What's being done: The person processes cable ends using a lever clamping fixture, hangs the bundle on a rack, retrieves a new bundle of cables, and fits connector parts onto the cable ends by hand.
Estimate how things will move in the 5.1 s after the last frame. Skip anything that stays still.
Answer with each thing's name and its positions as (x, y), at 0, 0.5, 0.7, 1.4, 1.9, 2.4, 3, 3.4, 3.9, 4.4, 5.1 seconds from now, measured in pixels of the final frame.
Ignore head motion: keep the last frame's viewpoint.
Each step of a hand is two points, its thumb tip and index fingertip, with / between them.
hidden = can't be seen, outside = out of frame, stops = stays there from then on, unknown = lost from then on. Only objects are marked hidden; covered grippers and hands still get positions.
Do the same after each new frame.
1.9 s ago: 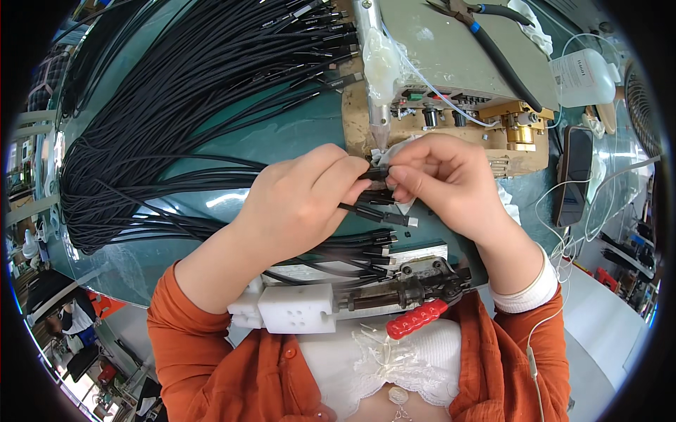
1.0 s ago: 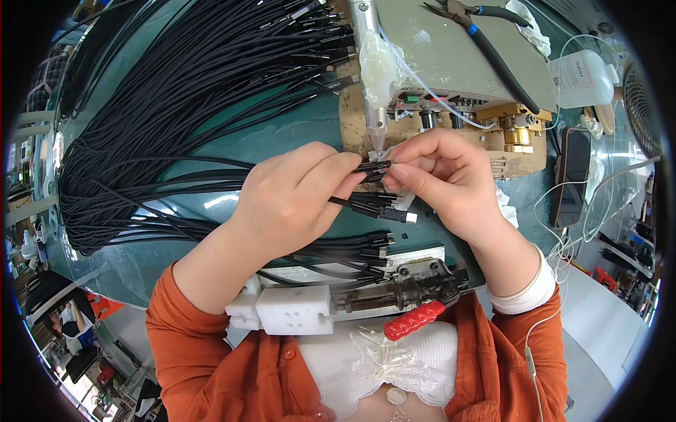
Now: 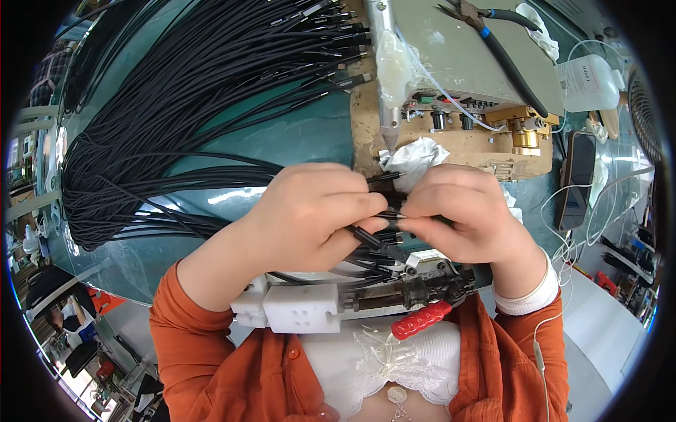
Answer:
small bunch of black USB cables: (232, 174) (233, 176) (234, 175) (231, 175) (232, 173) (217, 190) (213, 237) stops
left hand: (369, 227)/(376, 208) (364, 181)/(371, 167) (359, 170)/(368, 155) (360, 178)/(364, 164) (375, 214)/(378, 199) (368, 238)/(375, 218) (175, 292)/(178, 298) (304, 294)/(304, 288) (291, 299)/(292, 292) (300, 287)/(301, 279) (313, 288)/(314, 278)
right hand: (405, 224)/(413, 215) (408, 167)/(407, 161) (409, 158)/(406, 153) (413, 175)/(410, 161) (407, 205)/(413, 200) (400, 250)/(405, 235) (398, 217)/(397, 214) (386, 198)/(385, 201) (376, 193)/(372, 197) stops

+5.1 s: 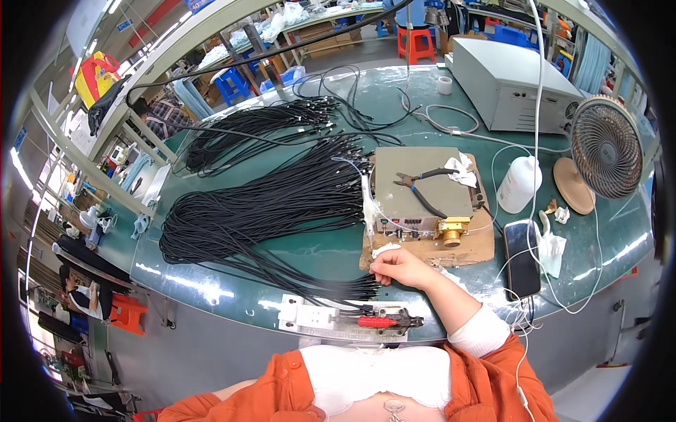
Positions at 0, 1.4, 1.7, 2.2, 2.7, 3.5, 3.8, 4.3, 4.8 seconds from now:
left hand: (329, 350)/(332, 346) (320, 362)/(328, 358) (297, 371)/(315, 367) (301, 357)/(321, 367) (401, 357)/(413, 350) (312, 386)/(313, 381) (331, 370)/(332, 360) (336, 371)/(342, 363) (346, 371)/(350, 370)
right hand: (372, 268)/(372, 275) (380, 255)/(379, 266) (380, 250)/(378, 261) (380, 252)/(378, 263) stops

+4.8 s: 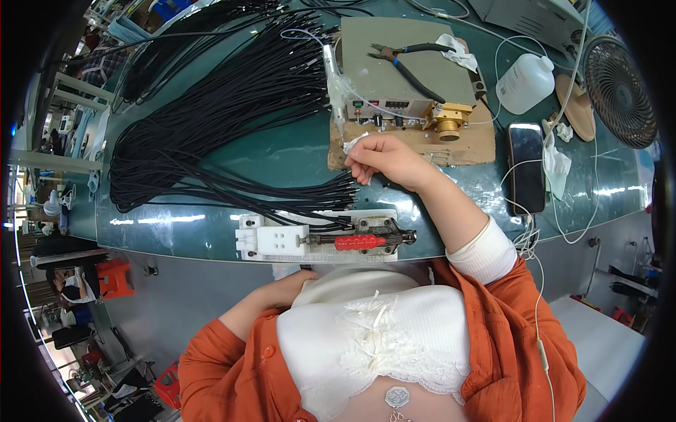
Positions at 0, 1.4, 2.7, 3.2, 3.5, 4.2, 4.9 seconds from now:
left hand: (327, 298)/(332, 294) (305, 299)/(309, 298) (381, 277)/(388, 251) (401, 273)/(408, 251) (418, 270)/(427, 250) (294, 296)/(295, 289) (283, 288)/(281, 295)

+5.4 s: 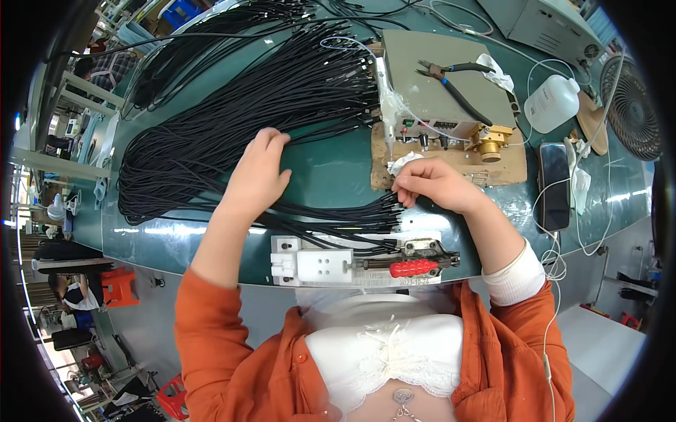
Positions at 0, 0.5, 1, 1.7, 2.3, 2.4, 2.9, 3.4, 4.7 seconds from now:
small bunch of black USB cables: (272, 139) (256, 120) (292, 163) stops
left hand: (290, 170)/(288, 151) (268, 125)/(260, 125) (364, 190)/(381, 171) (365, 198)/(377, 178) (369, 209)/(379, 189) (370, 206)/(381, 183) (363, 193)/(381, 165) (362, 190)/(381, 164) (372, 196)/(388, 176)
right hand: (399, 180)/(397, 193) (397, 188)/(396, 200) (417, 193)/(414, 171) (414, 192)/(410, 182) (401, 200)/(401, 189) (405, 194)/(406, 187) (410, 164)/(408, 163) (409, 170)/(409, 166) (408, 189)/(405, 180)

